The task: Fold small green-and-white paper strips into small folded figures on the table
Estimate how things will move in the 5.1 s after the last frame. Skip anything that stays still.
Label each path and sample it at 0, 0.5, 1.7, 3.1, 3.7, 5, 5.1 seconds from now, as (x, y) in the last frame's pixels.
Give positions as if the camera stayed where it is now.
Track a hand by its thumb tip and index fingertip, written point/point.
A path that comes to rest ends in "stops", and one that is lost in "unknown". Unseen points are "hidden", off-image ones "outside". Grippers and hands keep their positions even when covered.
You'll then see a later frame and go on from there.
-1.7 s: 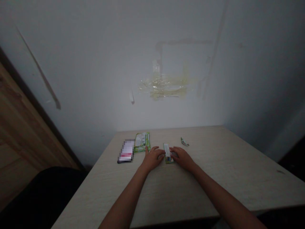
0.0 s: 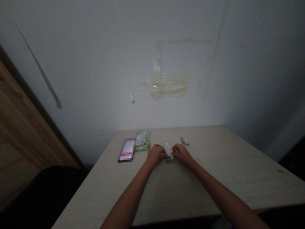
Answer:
right hand: (174, 152)/(173, 150) (175, 157)/(175, 154) (175, 159)/(176, 154) (172, 144)/(173, 143) (172, 143)/(172, 142) (172, 150)/(172, 149) (172, 148)/(172, 147)

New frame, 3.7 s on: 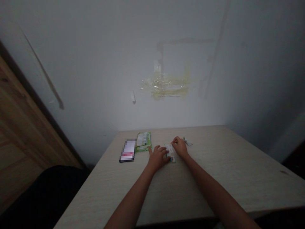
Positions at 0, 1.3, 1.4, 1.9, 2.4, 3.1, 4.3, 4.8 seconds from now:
right hand: (173, 143)/(173, 142) (173, 150)/(173, 149) (173, 149)/(173, 148) (172, 145)/(172, 144) (171, 143)/(172, 142) (171, 147)/(171, 146) (174, 157)/(174, 156) (175, 161)/(175, 159)

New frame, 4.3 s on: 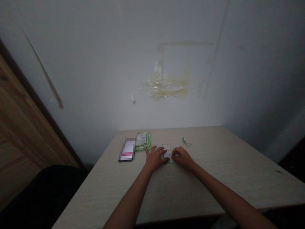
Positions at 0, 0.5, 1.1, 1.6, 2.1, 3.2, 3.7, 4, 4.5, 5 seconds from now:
right hand: (173, 157)/(173, 156) (174, 160)/(174, 159) (175, 161)/(175, 160) (174, 158)/(174, 157) (172, 152)/(172, 151) (170, 143)/(170, 143) (170, 145)/(170, 144) (171, 146)/(170, 145) (172, 151)/(171, 149) (173, 155)/(172, 155)

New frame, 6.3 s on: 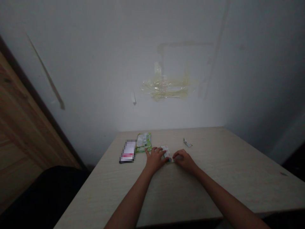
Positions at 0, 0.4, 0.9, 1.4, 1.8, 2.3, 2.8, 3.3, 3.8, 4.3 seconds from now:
left hand: (169, 159)/(167, 152) (166, 158)/(166, 152) (166, 159)/(166, 154) (166, 158)/(167, 154) (167, 158)/(167, 155) (167, 157)/(167, 151) (163, 156)/(161, 144) (167, 157)/(164, 151) (165, 157)/(167, 155) (169, 165)/(168, 157)
right hand: (176, 160)/(174, 159) (173, 162)/(172, 155) (174, 161)/(172, 155) (174, 160)/(172, 156) (173, 160)/(172, 156) (173, 156)/(172, 156) (179, 151)/(176, 146) (176, 156)/(174, 155) (175, 159)/(170, 155) (175, 160)/(172, 156)

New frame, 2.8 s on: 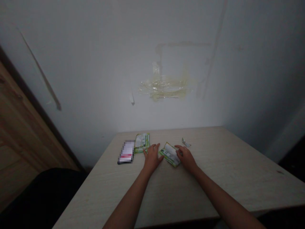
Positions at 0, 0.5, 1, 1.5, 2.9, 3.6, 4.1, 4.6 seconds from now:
left hand: (162, 156)/(159, 144) (165, 157)/(163, 151) (164, 158)/(166, 155) (167, 166)/(167, 157) (167, 160)/(165, 151) (163, 156)/(161, 146) (165, 157)/(166, 154) (165, 157)/(166, 154)
right hand: (177, 151)/(175, 146) (175, 157)/(172, 155) (174, 159)/(169, 155) (174, 160)/(171, 156) (176, 156)/(174, 155) (175, 155)/(173, 146) (172, 159)/(170, 154) (172, 159)/(170, 157)

